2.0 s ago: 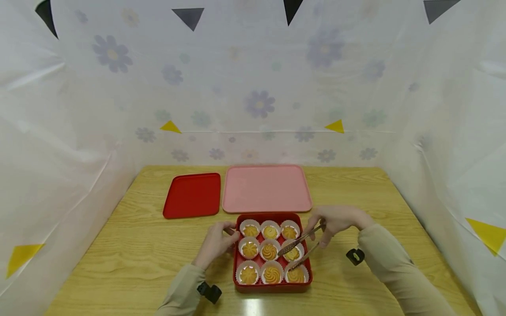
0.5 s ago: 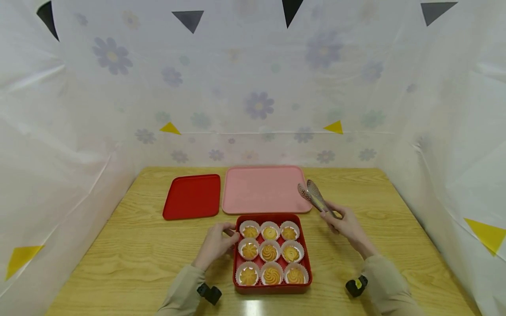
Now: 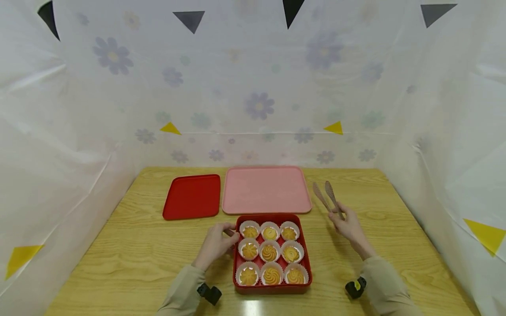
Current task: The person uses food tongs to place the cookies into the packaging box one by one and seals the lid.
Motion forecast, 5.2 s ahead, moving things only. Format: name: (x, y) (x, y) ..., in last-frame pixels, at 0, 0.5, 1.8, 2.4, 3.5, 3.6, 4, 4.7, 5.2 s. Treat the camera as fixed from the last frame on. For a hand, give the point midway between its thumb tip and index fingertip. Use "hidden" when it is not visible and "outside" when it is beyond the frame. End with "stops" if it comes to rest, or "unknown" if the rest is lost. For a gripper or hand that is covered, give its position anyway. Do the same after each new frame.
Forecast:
metal food tongs: (330, 201) (330, 206) (329, 212) stops
left hand: (242, 232) (242, 232) (242, 232) (242, 232) (241, 231) (239, 229) (209, 207) (167, 198) (167, 203)
right hand: (333, 208) (332, 217) (335, 225) (336, 226) (334, 219) (334, 215) (327, 211) (321, 210) (318, 213)

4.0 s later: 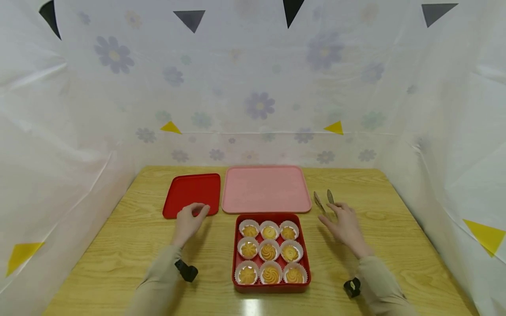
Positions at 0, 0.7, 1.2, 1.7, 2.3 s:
left hand: (209, 206) (168, 197) (167, 201) (166, 203) unknown
right hand: (327, 210) (320, 210) (318, 212) (316, 214) unknown

